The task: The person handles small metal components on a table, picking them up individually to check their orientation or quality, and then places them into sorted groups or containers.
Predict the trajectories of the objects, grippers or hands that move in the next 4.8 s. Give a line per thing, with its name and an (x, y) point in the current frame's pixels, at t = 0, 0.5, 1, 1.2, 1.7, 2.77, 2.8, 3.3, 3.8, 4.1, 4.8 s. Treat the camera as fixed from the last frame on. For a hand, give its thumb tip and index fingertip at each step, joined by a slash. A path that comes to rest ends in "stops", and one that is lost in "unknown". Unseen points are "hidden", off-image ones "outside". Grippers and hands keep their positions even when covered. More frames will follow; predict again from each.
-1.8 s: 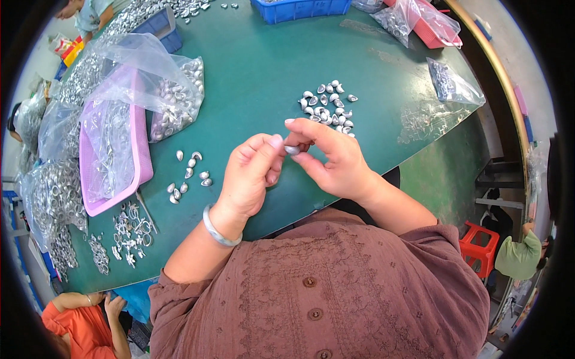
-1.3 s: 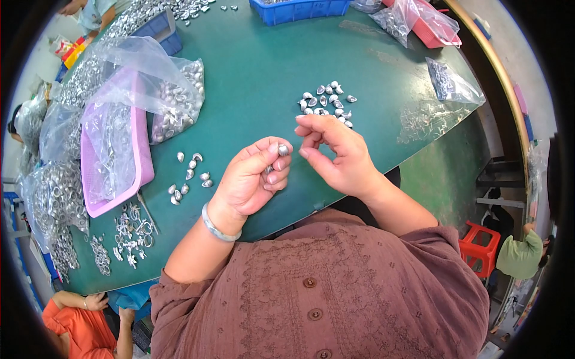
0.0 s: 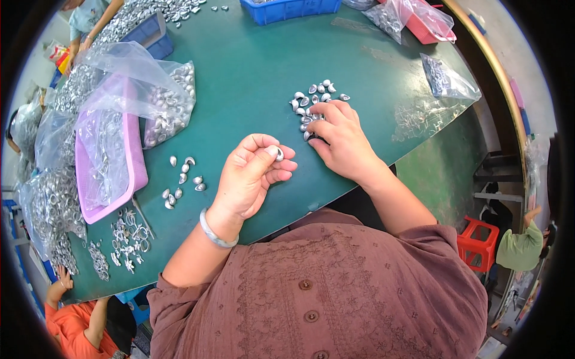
silver teardrop piece: (307, 136) (301, 150) (296, 157) (297, 157) (294, 162) hidden hidden hidden hidden hidden hidden
silver teardrop piece: hidden (305, 127) (305, 127) (305, 127) (305, 127) (304, 127) (304, 127) (285, 148) (288, 148) (288, 150) (282, 151)
left hand: (272, 145)/(277, 142) (272, 148)/(283, 145) (283, 158)/(292, 158) (280, 154)/(291, 158) (285, 155)/(288, 164) (266, 149)/(277, 146) (268, 149)/(279, 146) (275, 146)/(284, 151) (279, 151)/(288, 148) (279, 152)/(288, 139) (275, 149)/(287, 140)
right hand: (316, 140)/(313, 129) (308, 153)/(312, 146) (304, 160)/(307, 154) (303, 162)/(303, 154) (301, 162)/(297, 155) (307, 130)/(306, 124) (306, 131)/(306, 125) (294, 154)/(297, 149) (297, 154)/(300, 144) (299, 155)/(300, 151) (312, 136)/(313, 129)

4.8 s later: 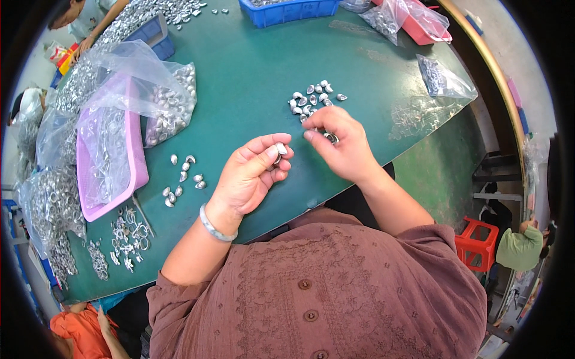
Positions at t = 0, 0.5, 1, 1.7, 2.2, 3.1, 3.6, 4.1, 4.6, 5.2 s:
silver teardrop piece: (281, 149) (267, 160) hidden hidden hidden hidden hidden hidden hidden hidden
silver teardrop piece: (297, 110) (298, 113) (283, 142) (276, 145) (284, 150) (270, 148) hidden hidden hidden hidden
silver teardrop piece: hidden hidden (292, 105) (292, 105) (292, 105) (292, 105) (280, 113) (272, 146) (270, 147) (274, 153)
left hand: (274, 147)/(286, 138) (262, 143)/(270, 144) (270, 143)/(279, 144) (267, 141)/(278, 148) (272, 143)/(282, 147) (265, 139)/(278, 136) (259, 138)/(270, 136) (260, 135)/(268, 146) (260, 139)/(269, 148) (265, 144)/(278, 143)
right hand: (310, 134)/(311, 128) (300, 117)/(302, 109) (287, 147)/(287, 138) (291, 152)/(282, 142) (294, 154)/(293, 149) (307, 107)/(305, 101) (290, 118)/(286, 106) (284, 151)/(275, 119) (284, 150)/(283, 144) (316, 113)/(315, 108)

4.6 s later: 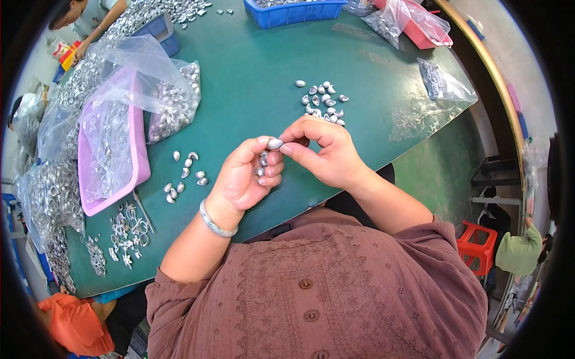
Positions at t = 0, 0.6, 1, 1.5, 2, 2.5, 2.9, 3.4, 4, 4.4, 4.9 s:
handful of silver teardrop pieces: (261, 164) (267, 165) (267, 161) (257, 154) (259, 165) (260, 168) (261, 168) (263, 168) (263, 164) (260, 167) (258, 165)
silver teardrop piece: (305, 100) (305, 100) (305, 101) (288, 134) (273, 140) (274, 143) (273, 145) (271, 147) hidden hidden hidden
silver teardrop piece: (300, 83) (300, 83) (300, 83) (300, 83) (300, 83) (300, 83) (300, 83) (300, 83) (293, 82) (276, 134) (272, 141)
left hand: (263, 137)/(272, 146) (269, 142)/(281, 141) (262, 136)/(277, 139) (283, 145)/(278, 132) (263, 131)/(272, 143) (267, 135)/(279, 142) (264, 133)/(273, 145) (263, 134)/(272, 150) (265, 138)/(278, 140) (264, 134)/(273, 139) (262, 134)/(270, 147)
right hand: (287, 148)/(286, 142) (318, 113)/(318, 108) (309, 99)/(310, 99) (292, 126)/(291, 132) (290, 142)/(285, 138) (292, 148)/(292, 139) (290, 149)/(289, 142) (291, 143)/(288, 137) (299, 86)/(297, 80) (284, 140)/(280, 133) (284, 146)/(276, 138)

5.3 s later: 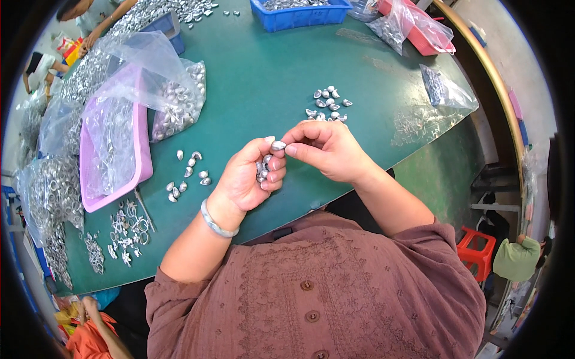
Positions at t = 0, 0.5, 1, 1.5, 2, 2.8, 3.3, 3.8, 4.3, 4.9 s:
silver teardrop piece: (279, 145) (279, 150) (296, 7) hidden hidden hidden hidden hidden hidden hidden
silver teardrop piece: (317, 93) (317, 93) (317, 93) (317, 93) (299, 109) (285, 144) (279, 143) (269, 139) (278, 158) hidden
silver teardrop piece: hidden hidden hidden hidden hidden hidden hidden (322, 103) (317, 102) (214, 170)
left hand: (268, 137)/(275, 151) (272, 138)/(276, 154) (265, 132)/(283, 147) (268, 137)/(282, 145) (269, 137)/(284, 144) (277, 141)/(287, 152) (268, 134)/(282, 147) (261, 132)/(275, 143) (272, 145)/(286, 149) (305, 187)/(313, 185)
right hand: (290, 149)/(282, 144) (292, 154)/(283, 152) (290, 14)/(295, 20) (324, 95)/(319, 89) (306, 110)/(304, 104) (294, 141)/(286, 137) (300, 127)/(295, 122) (332, 98)/(327, 92) (322, 103)/(319, 99) (227, 164)/(222, 159)

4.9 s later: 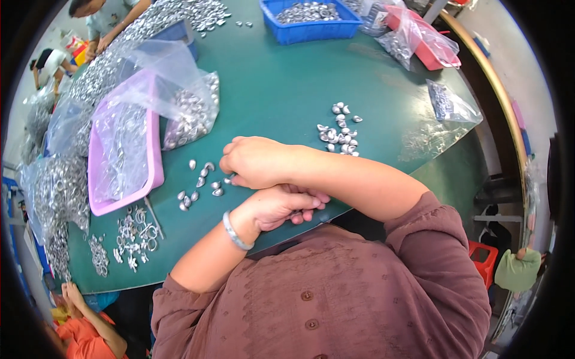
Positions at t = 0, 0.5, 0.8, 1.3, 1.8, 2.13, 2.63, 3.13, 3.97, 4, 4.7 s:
silver teardrop piece: hidden hidden (320, 129) (299, 153) (297, 157) (301, 161) (304, 160) (302, 160) (285, 162) (285, 162) hidden
silver teardrop piece: hidden hidden hidden (340, 109) (340, 109) (340, 109) (340, 109) (340, 109) (339, 109) (338, 109) (304, 150)
left hand: (317, 201)/(324, 198) (297, 171)/(304, 168) (295, 163)/(302, 163) (290, 155)/(302, 160) (289, 155)/(300, 161) (293, 158)/(304, 163) (293, 160)/(300, 156) (293, 158)/(301, 152) (281, 151)/(293, 150) (280, 151)/(293, 150) (291, 154)/(299, 159)
right hand: (240, 176)/(235, 170) (339, 115)/(339, 111) (329, 129)/(324, 125) (312, 157)/(309, 151) (316, 155)/(310, 149) (310, 159)/(307, 153) (313, 164)/(308, 147) (313, 165)/(308, 144) (345, 109)/(348, 107) (342, 110)/(347, 108) (312, 158)/(313, 150)

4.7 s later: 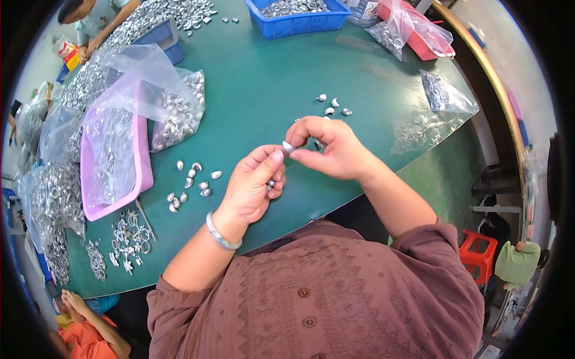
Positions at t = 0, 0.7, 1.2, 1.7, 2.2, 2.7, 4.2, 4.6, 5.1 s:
handful of silver teardrop pieces: (270, 184) (264, 180) (269, 185) (273, 190) (268, 188) (254, 169) (266, 183) stops
silver teardrop piece: (287, 147) (297, 159) (295, 157) (294, 164) (287, 161) (260, 156) hidden hidden hidden
silver teardrop piece: (299, 123) (299, 123) (299, 123) (299, 123) (299, 123) (299, 124) (286, 156) stops
left hand: (276, 151)/(285, 156) (293, 172)/(288, 165) (281, 156)/(289, 164) (282, 158)/(292, 163) (279, 156)/(289, 160) (249, 143)/(262, 141) (273, 150)/(281, 157) (271, 148)/(279, 159) (273, 147)/(278, 162)
right hand: (298, 155)/(299, 146) (303, 169)/(305, 157) (299, 168)/(300, 155) (298, 165)/(290, 138) (301, 161)/(298, 134) (309, 135)/(307, 127) (295, 159)/(292, 127) (293, 155)/(290, 135) (291, 160)/(284, 161)

